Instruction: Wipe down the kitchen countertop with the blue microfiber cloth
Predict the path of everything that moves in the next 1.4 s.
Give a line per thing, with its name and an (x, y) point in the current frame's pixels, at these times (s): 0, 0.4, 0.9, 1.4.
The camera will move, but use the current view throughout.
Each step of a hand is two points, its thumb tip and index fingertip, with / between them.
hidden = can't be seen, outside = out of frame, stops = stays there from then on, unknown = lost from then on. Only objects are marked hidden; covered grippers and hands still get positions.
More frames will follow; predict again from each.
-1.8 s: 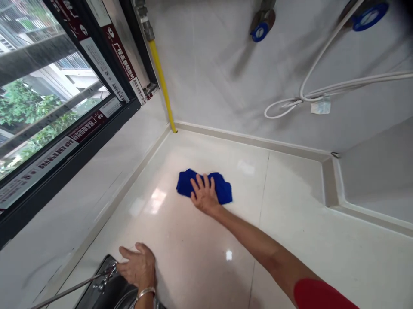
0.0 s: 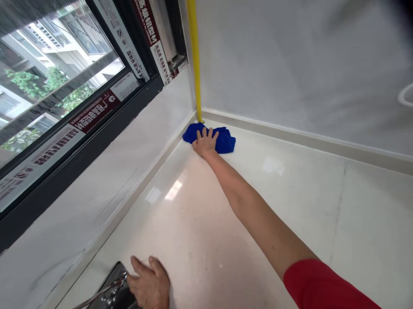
blue microfiber cloth: (209, 138) (182, 165) (141, 220) (220, 174)
right hand: (196, 141)/(199, 131) (166, 175)/(169, 162) (136, 238)/(127, 230) (209, 184)/(204, 171)

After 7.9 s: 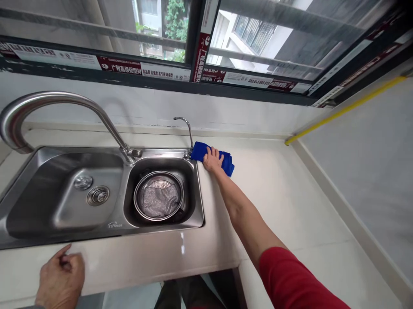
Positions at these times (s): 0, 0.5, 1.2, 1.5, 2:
blue microfiber cloth: (212, 158) (214, 184) (213, 249) (180, 255) (136, 257)
right hand: (207, 155)/(208, 148) (204, 185)/(202, 174) (206, 255)/(201, 236) (168, 268)/(166, 243) (118, 280)/(115, 252)

